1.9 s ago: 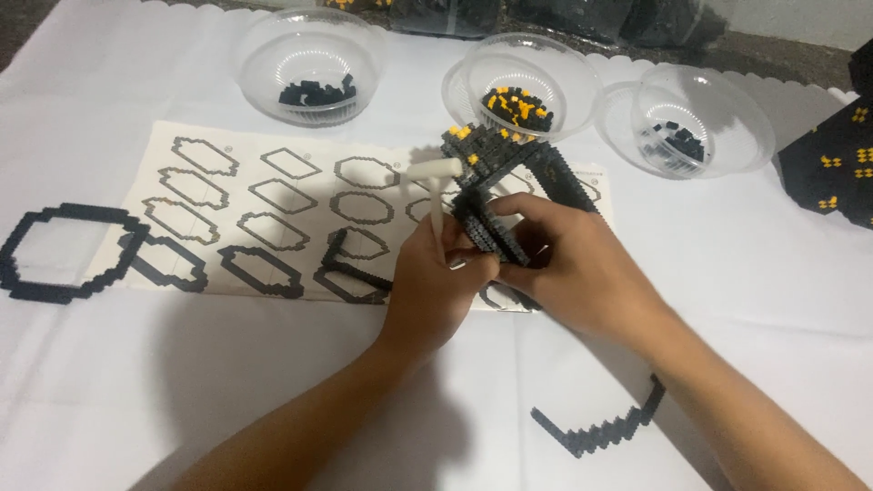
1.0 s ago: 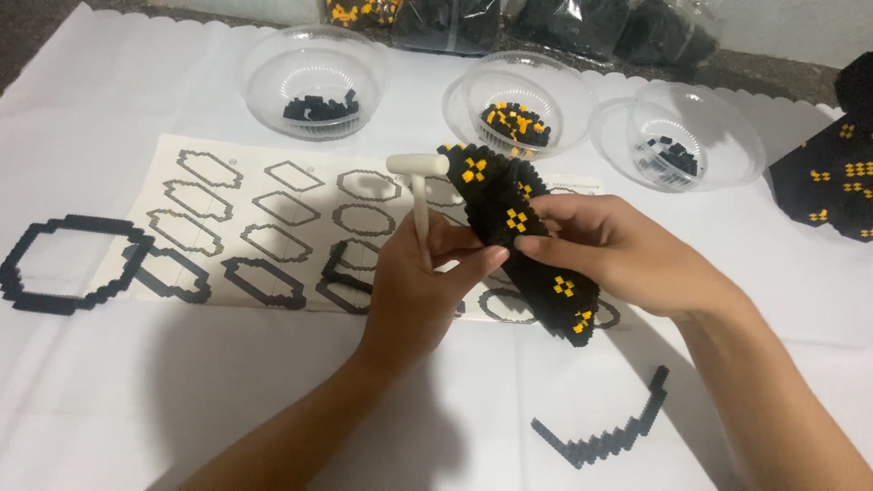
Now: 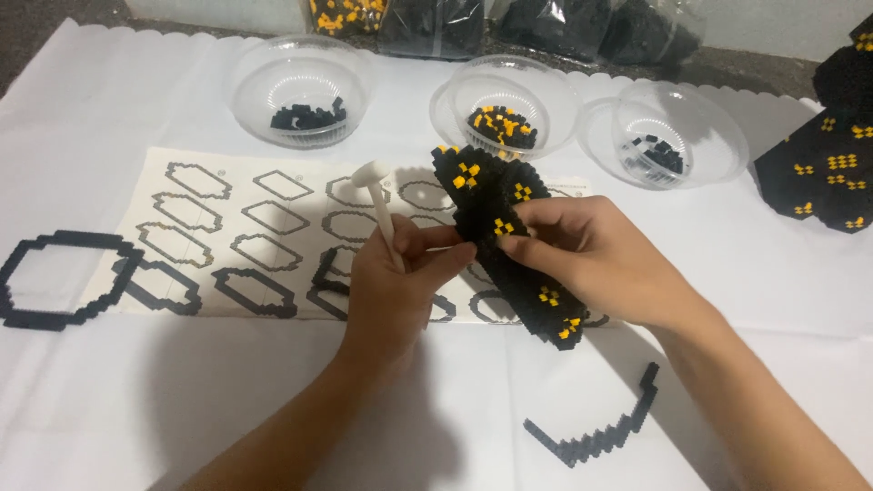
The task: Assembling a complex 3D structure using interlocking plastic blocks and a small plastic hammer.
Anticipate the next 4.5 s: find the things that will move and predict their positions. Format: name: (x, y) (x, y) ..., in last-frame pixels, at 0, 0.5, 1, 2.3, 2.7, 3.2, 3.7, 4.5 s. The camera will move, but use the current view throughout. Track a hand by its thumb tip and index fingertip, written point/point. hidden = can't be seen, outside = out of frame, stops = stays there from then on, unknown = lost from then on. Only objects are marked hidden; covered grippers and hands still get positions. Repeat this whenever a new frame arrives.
black and yellow hollow block frame: (510, 243) (507, 243) (514, 249) (523, 262) (510, 268) (521, 260) (519, 245) (521, 234)
small white plastic hammer: (381, 203) (379, 203) (388, 205) (383, 214) (370, 209) (377, 218) (387, 219) (394, 227)
left hand: (458, 262)/(410, 257) (463, 261)/(414, 256) (470, 265)/(423, 259) (487, 269)/(428, 265) (473, 261)/(421, 254) (474, 277)/(419, 276) (477, 280)/(421, 277) (486, 285)/(428, 285)
right hand: (512, 249)/(486, 243) (509, 246)/(486, 243) (532, 245)/(492, 231) (554, 235)/(520, 241) (533, 225)/(506, 243) (571, 283)/(521, 260) (566, 277)/(519, 248) (568, 271)/(523, 233)

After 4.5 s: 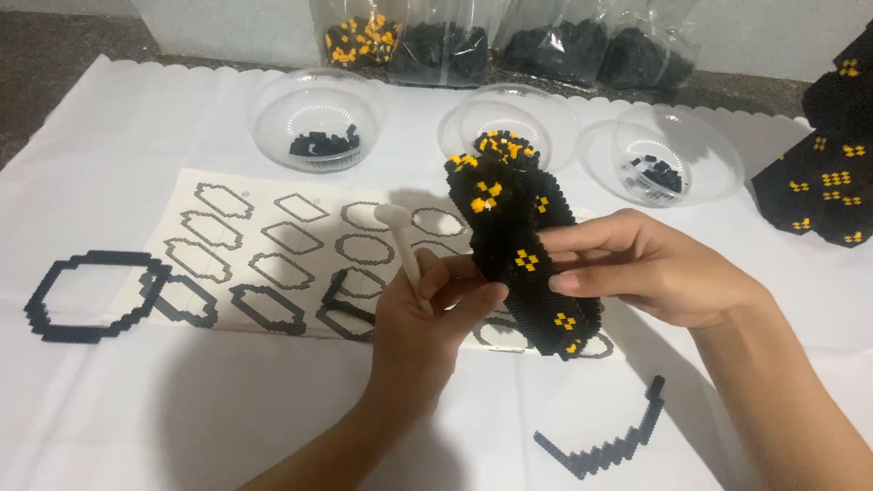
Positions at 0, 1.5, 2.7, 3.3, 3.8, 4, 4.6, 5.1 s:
black and yellow hollow block frame: (524, 252) (515, 213) (527, 241) (522, 238) (516, 229) (520, 238) (510, 240) (500, 238)
small white plastic hammer: (404, 247) (380, 222) (420, 236) (414, 229) (372, 210) (352, 201) (534, 214) (530, 259)
left hand: (491, 301)/(436, 301) (435, 259)/(405, 267) (502, 332)/(489, 283) (502, 324)/(488, 288) (460, 270)/(447, 261) (369, 214)/(396, 228) (511, 238)/(506, 222) (496, 290)/(499, 268)
right hand: (570, 287)/(526, 251) (648, 157)/(583, 185) (615, 179)/(564, 208) (609, 177)/(564, 205) (587, 195)/(568, 219) (572, 201)/(565, 218) (556, 205)/(548, 211) (561, 197)/(548, 215)

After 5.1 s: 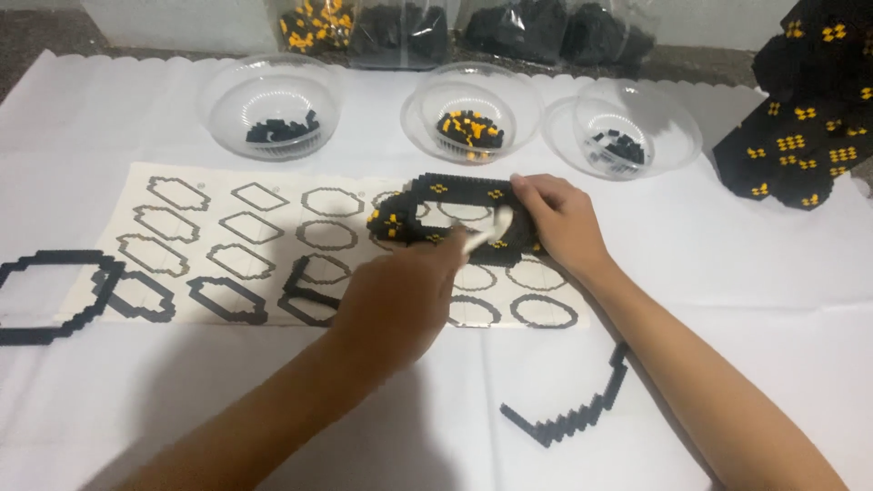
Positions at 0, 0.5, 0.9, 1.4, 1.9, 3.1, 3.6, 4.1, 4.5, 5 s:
small white plastic hammer: (484, 235) (495, 227) (501, 235) (510, 217) (499, 234) (438, 231) (429, 194) (431, 200) (399, 205) (429, 197)
left hand: (450, 267)/(456, 247) (453, 268)/(466, 240) (468, 274)/(474, 261) (473, 252)/(491, 211) (455, 275)/(475, 233) (402, 281)/(425, 220) (399, 242)/(417, 179) (404, 259)/(420, 193) (374, 247)/(378, 209) (450, 268)/(414, 238)

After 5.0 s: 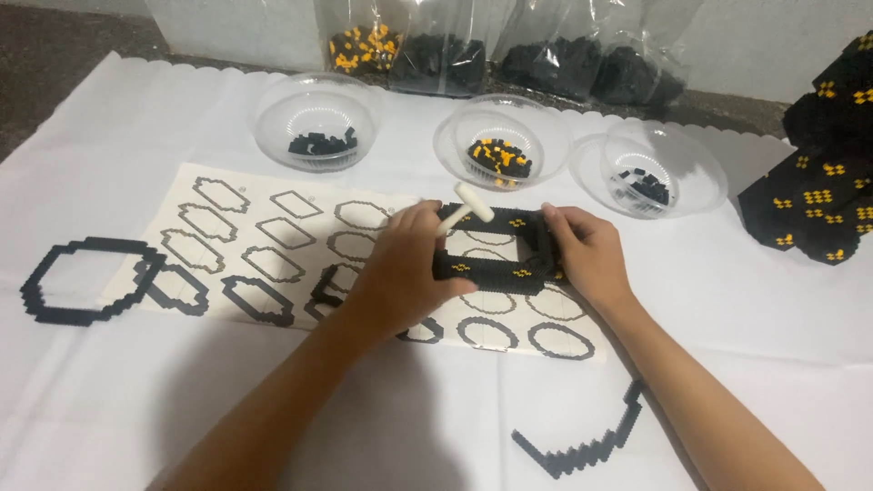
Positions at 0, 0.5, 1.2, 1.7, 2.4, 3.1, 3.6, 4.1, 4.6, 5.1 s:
black and yellow hollow block frame: (486, 248) (514, 213) (539, 249) (535, 291) (556, 302) (535, 310) (526, 317) (523, 311) (523, 313) (506, 296)
small white plastic hammer: (458, 215) (383, 171) (408, 285) (421, 236) (417, 219) (412, 205) (480, 190) (495, 204) (493, 217) (463, 202)
left hand: (472, 284)/(441, 252) (434, 217)/(399, 209) (493, 308)/(454, 285) (489, 273)/(465, 227) (465, 255)/(422, 262) (453, 246)/(434, 246) (457, 191)/(464, 197) (453, 214)/(471, 195) (440, 211)/(474, 191) (444, 212)/(468, 232)
right hand: (547, 211)/(536, 224) (656, 166)/(562, 160) (621, 190)/(553, 179) (559, 208)/(491, 233) (491, 271)/(465, 258) (506, 248)/(465, 259) (510, 248)/(451, 270) (489, 247)/(483, 269) (495, 251)/(474, 271) (593, 258)/(543, 227)

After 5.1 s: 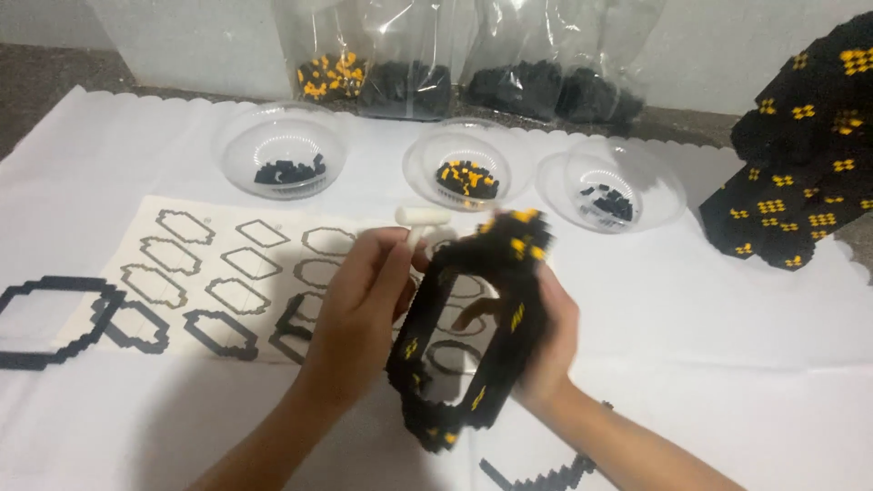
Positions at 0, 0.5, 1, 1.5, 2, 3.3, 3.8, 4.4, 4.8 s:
black and yellow hollow block frame: (468, 327) (567, 288) (559, 276) (567, 275) (466, 272) (432, 293) (414, 289) (403, 283) (401, 280)
small white plastic hammer: (416, 233) (480, 230) (493, 226) (508, 216) (439, 227) (454, 239) (434, 217) (384, 198) (362, 210)
left hand: (396, 246)/(424, 264) (524, 282)/(513, 255) (524, 281)/(526, 244) (535, 245)/(546, 278) (460, 244)/(463, 257) (432, 239)/(457, 222) (417, 209)/(427, 208) (376, 188)/(379, 200) (356, 211)/(371, 204)
right hand: (554, 283)/(506, 251) (552, 340)/(602, 207) (508, 321)/(537, 241) (507, 349)/(529, 276) (496, 355)/(488, 228) (436, 331)/(446, 268) (438, 334)/(448, 264) (443, 334)/(447, 246) (440, 334)/(443, 247)

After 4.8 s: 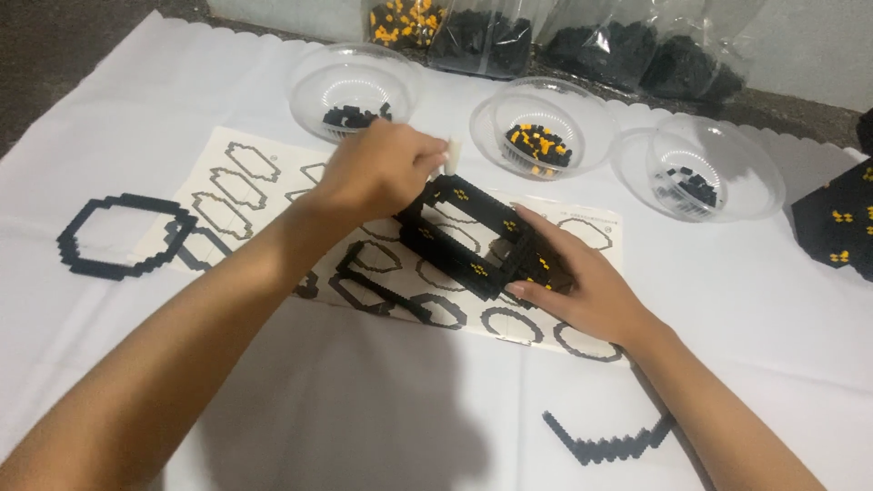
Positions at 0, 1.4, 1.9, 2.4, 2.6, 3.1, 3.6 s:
black and yellow hollow block frame: (469, 236) (499, 244) (500, 252) (504, 257) (501, 255) (512, 242) (508, 240)
small white plastic hammer: (445, 158) (457, 191) (395, 193) (362, 212) stops
left hand: (435, 159)/(447, 155) (456, 206)/(455, 176) (387, 190)/(390, 189) (449, 237)/(459, 206) (446, 237)/(454, 214) (444, 239)/(458, 198) (375, 239)/(387, 222)
right hand: (505, 293)/(515, 207) (578, 245)/(568, 195) (544, 289)/(549, 205) (554, 229)/(549, 206) (543, 287)/(547, 207) (535, 295)/(575, 180) (538, 290)/(558, 194)

